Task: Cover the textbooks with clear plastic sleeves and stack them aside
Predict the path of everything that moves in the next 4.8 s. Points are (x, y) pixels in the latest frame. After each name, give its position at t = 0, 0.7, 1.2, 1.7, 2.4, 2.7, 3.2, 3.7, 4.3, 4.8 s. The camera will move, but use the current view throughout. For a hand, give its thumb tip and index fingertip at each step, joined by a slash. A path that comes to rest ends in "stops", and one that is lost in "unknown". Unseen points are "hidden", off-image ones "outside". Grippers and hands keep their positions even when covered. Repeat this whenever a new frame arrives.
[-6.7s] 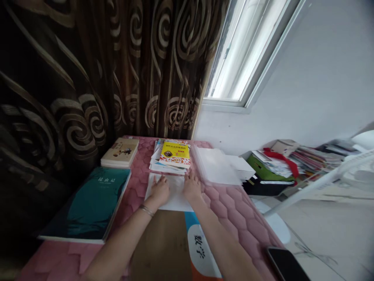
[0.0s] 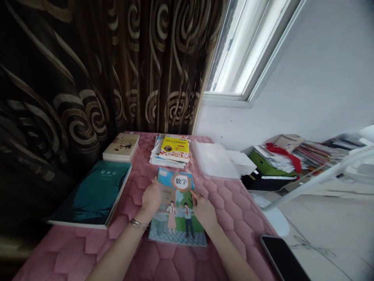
left hand: (156, 186)/(156, 179) (176, 197)/(173, 183) (174, 197)/(170, 184) (182, 181)/(179, 171) (165, 184)/(165, 174) (174, 216)/(175, 197) (167, 222)/(169, 203) (172, 209)/(174, 199) (176, 184)/(176, 173) (164, 184)/(163, 174)
right hand: (196, 197)/(191, 190) (194, 201)/(192, 190) (194, 202)/(192, 191) (197, 201)/(191, 190) (180, 182)/(186, 175) (179, 186)/(184, 177) (186, 225)/(186, 207) (172, 194)/(172, 186) (181, 181)/(184, 173) (192, 197)/(199, 186)

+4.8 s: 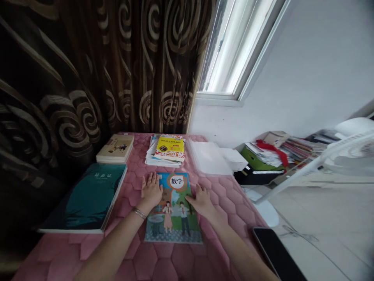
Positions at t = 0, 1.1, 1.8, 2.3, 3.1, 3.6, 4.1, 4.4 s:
blue math textbook: (173, 206) (181, 193) (172, 209) stops
clear plastic book sleeve: (167, 206) (173, 195) (170, 186) (170, 179) (170, 168) (170, 171) (170, 174) (170, 174)
left hand: (160, 184)/(159, 174) (162, 173)/(168, 174) unknown
right hand: (188, 196)/(194, 184) (187, 186)/(186, 183) (177, 233)/(171, 227) (180, 243)/(175, 232) (179, 148)/(177, 150) unknown

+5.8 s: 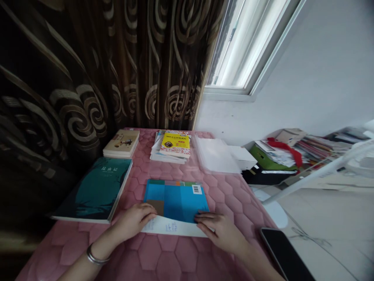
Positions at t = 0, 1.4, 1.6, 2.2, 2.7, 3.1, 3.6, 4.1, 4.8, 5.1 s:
clear plastic book sleeve: (175, 170) (176, 165) (178, 163) (176, 168) (175, 170) (172, 167) stops
left hand: (154, 214)/(158, 219) (155, 155)/(155, 155) (158, 157)/(157, 158) (157, 175)/(156, 166) (158, 180)/(156, 169) (154, 177)/(152, 169) (154, 177)/(151, 168) (153, 177)/(150, 170) (156, 178)/(152, 170) (156, 179)/(151, 169)
right hand: (199, 224)/(192, 224) (162, 193)/(158, 181) (162, 194)/(157, 181) (160, 196)/(157, 184) (160, 196)/(155, 184) (184, 181)/(189, 172) (196, 177)/(202, 171) (199, 174)/(204, 173) (163, 197)/(160, 184) (158, 201)/(154, 191)

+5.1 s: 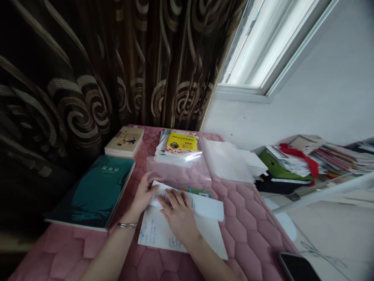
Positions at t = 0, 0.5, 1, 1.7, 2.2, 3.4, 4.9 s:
right hand: (161, 209)/(158, 197) (163, 207)/(156, 198) (159, 209)/(157, 198) (161, 205)/(162, 193) (202, 185)/(209, 176) (210, 183)/(210, 177) (212, 184)/(211, 183)

